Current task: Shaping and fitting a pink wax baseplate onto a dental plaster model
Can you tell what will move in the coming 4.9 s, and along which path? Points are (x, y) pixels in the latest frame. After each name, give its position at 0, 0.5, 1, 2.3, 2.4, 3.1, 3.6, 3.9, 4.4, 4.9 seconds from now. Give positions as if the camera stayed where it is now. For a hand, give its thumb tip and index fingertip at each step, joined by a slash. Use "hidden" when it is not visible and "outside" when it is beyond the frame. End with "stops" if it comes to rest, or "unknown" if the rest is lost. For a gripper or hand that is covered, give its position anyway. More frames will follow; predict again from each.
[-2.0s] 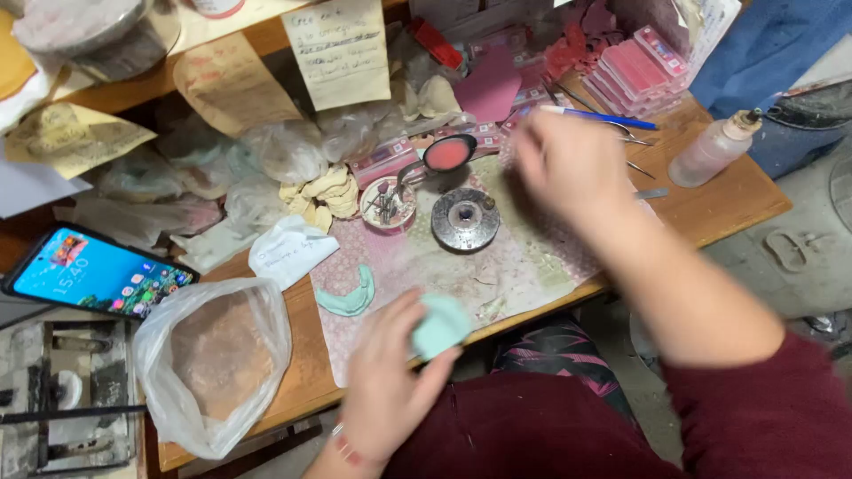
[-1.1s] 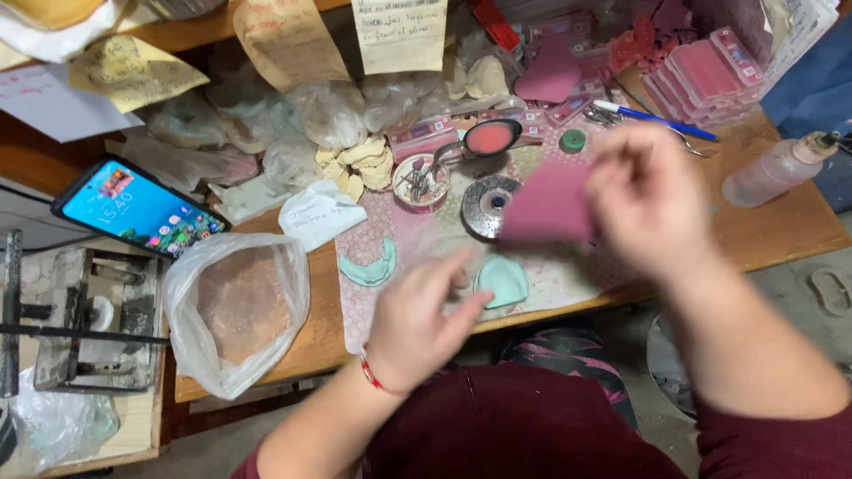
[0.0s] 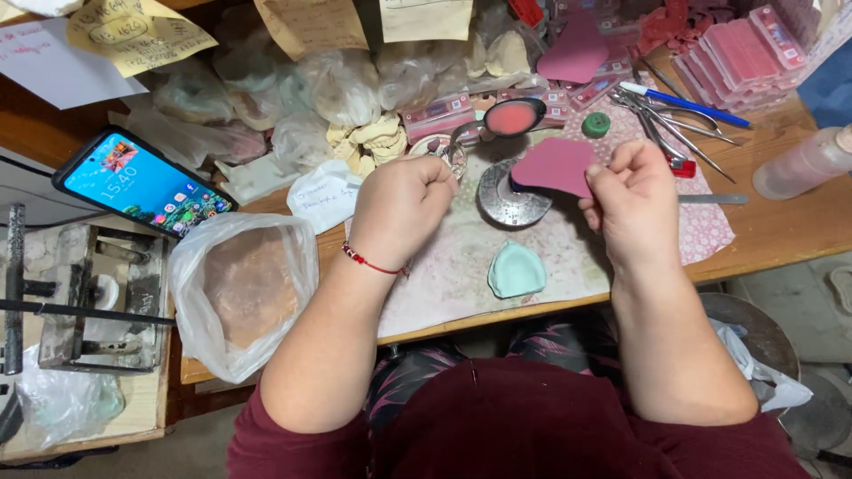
pink wax baseplate sheet: (556, 166) (540, 173) (477, 178) (543, 177) (524, 192) (514, 215) (489, 186) (522, 187) (534, 180) (530, 181)
left hand: (440, 185)/(451, 196) (468, 177)/(450, 212) (445, 173)/(448, 199) (462, 179)/(466, 175) (465, 176)/(462, 180) (478, 190)/(481, 213) (452, 166)/(455, 186) (484, 199)/(481, 197) (472, 180)/(445, 176) (464, 173)/(440, 171)
right hand: (592, 164)/(613, 161) (577, 174)/(598, 168) (577, 170)/(595, 169) (580, 173)/(599, 165) (558, 187)/(578, 179) (546, 199)/(568, 188) (562, 185)/(578, 177) (578, 188)/(574, 179) (569, 189)/(585, 180) (566, 192)/(585, 185)

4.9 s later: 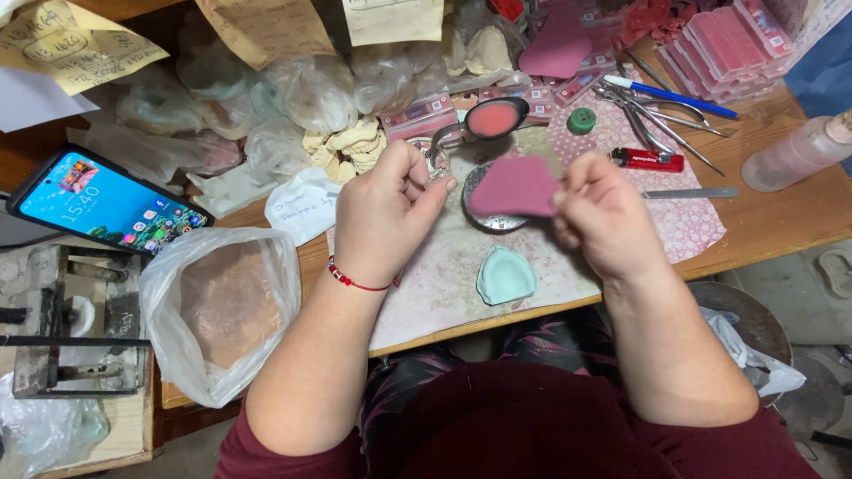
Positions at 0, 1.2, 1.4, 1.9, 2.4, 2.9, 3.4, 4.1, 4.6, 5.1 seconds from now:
pink wax baseplate sheet: (515, 188) (507, 184) (518, 222) (517, 193) (518, 193) (472, 203) (509, 188) (528, 172) (505, 200) (489, 200)
left hand: (446, 183)/(420, 182) (463, 197)/(469, 198) (479, 211)/(484, 201) (431, 174)/(431, 154) (441, 179)/(435, 182) (434, 187)/(442, 207) (466, 198)/(469, 197) (443, 182)/(417, 187) (456, 196)/(449, 225) (456, 198)/(461, 219)
right hand: (553, 197)/(572, 189) (579, 187)/(558, 188) (559, 201)/(564, 183) (553, 190)/(574, 183) (553, 189)/(575, 185) (553, 185)/(574, 176) (584, 185)/(565, 186) (562, 184)/(582, 175) (542, 206)/(564, 197) (558, 183)/(575, 181)

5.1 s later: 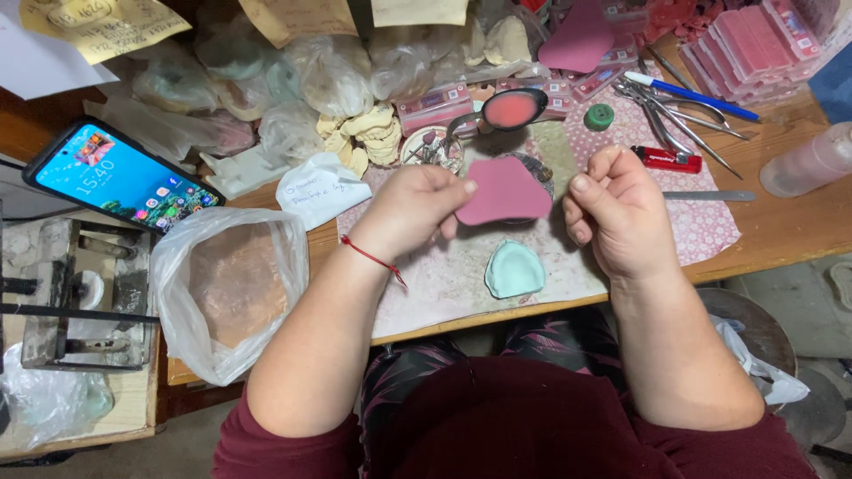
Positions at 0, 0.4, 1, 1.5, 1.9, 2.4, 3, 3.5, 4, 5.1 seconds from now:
pink wax baseplate sheet: (503, 190) (519, 163) (520, 198) (540, 177) (487, 193) (486, 185) (562, 148) (524, 185) (504, 190) (557, 164)
left hand: (470, 187)/(474, 209) (475, 184)/(480, 182) (464, 173)/(453, 159) (468, 175)/(453, 196) (451, 173)/(459, 192) (450, 166)/(457, 187) (478, 187)/(454, 175) (461, 167)/(436, 170) (470, 191)/(473, 207) (474, 190)/(477, 177)
right hand: (574, 176)/(592, 175) (602, 174)/(577, 177) (557, 191)/(580, 177) (572, 180)/(594, 173) (562, 184)/(579, 178) (562, 187)/(582, 179) (600, 167)/(622, 158) (564, 192)/(581, 184) (555, 195)/(573, 190) (588, 174)/(609, 151)

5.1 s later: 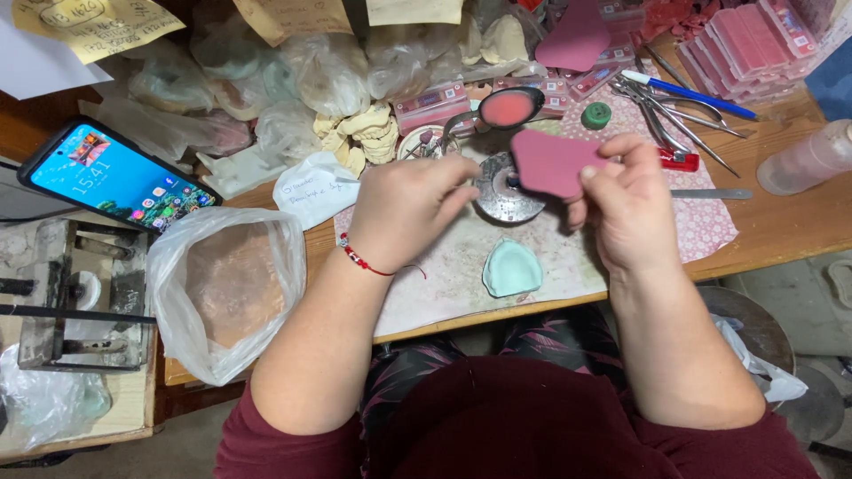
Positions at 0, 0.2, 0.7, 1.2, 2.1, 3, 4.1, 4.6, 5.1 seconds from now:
pink wax baseplate sheet: (555, 164) (525, 194) (517, 208) (501, 201) (559, 149) (473, 163) (547, 171) (519, 201) (493, 196)
left hand: (472, 190)/(475, 176) (460, 170)/(459, 161) (473, 185)/(465, 211) (465, 185)/(467, 206) (481, 201)/(479, 178) (446, 169)/(450, 188) (457, 171)/(463, 134) (463, 171)/(454, 185) (461, 181)/(463, 201)
right hand: (586, 173)/(607, 151) (553, 195)/(574, 167) (551, 208)/(571, 183) (564, 181)/(584, 167) (598, 166)/(622, 153) (572, 176)/(590, 171) (582, 172)/(608, 155) (555, 197)/(576, 179) (567, 182)/(584, 173)

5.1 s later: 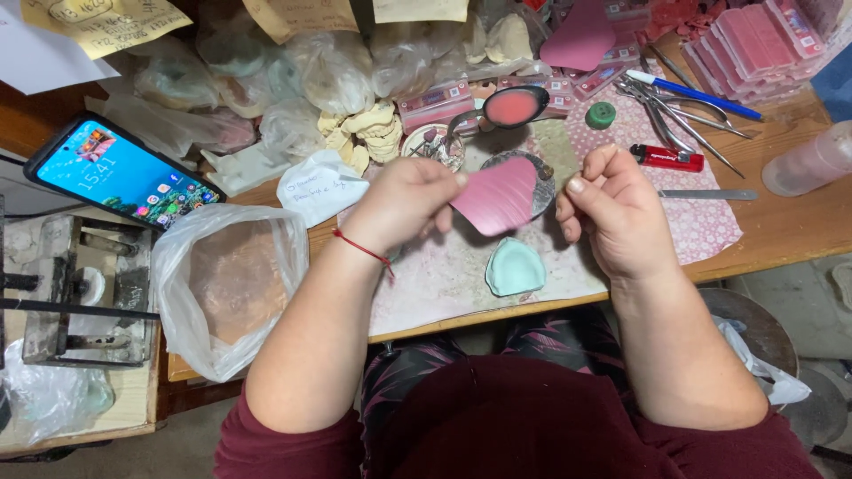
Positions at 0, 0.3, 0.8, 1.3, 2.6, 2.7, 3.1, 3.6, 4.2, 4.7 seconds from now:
pink wax baseplate sheet: (497, 196) (486, 189) (525, 188) (516, 194) (499, 177) (493, 174) (525, 174) (548, 175) (517, 185) (529, 185)
left hand: (464, 180)/(466, 200) (452, 174)/(458, 193) (490, 195)/(492, 190) (460, 164)/(453, 155) (464, 180)/(467, 202) (459, 178)/(461, 198) (474, 174)/(482, 164) (457, 170)/(453, 158) stops
right hand: (571, 182)/(588, 173) (572, 180)/(588, 175) (567, 193)/(580, 182) (554, 200)/(575, 190) (574, 173)/(592, 171) (573, 174)/(591, 172) (597, 163)/(572, 160) (589, 168)/(609, 152) (555, 176)/(577, 162) (569, 174)/(592, 163)

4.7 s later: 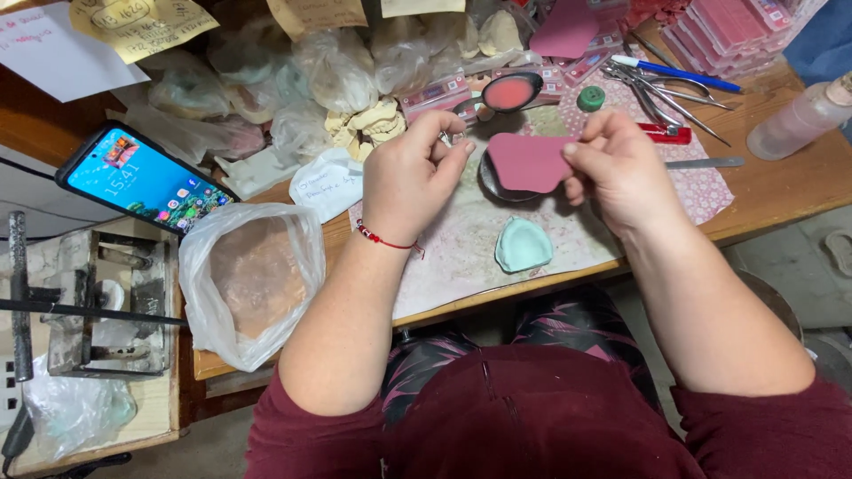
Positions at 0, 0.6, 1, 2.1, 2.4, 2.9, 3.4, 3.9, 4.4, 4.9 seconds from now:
pink wax baseplate sheet: (530, 162) (532, 161) (538, 152) (546, 164) (545, 139) (504, 145) (535, 167) (511, 147) (511, 160) (504, 157)
left hand: (462, 147)/(458, 134) (484, 152)/(485, 140) (495, 166)/(498, 170) (509, 184)/(491, 186) (498, 155)/(492, 171) (475, 155)/(460, 165) (499, 178)/(482, 182) (475, 158)/(463, 164) (476, 150)/(477, 132) (467, 145)/(462, 122)
right hand: (567, 149)/(587, 136) (576, 149)/(587, 116) (579, 145)/(585, 145) (599, 161)/(603, 171) (588, 131)/(600, 143) (552, 154)/(560, 163) (585, 174)/(592, 182) (558, 153)/(567, 159) (554, 156)/(557, 143) (542, 142)/(561, 118)

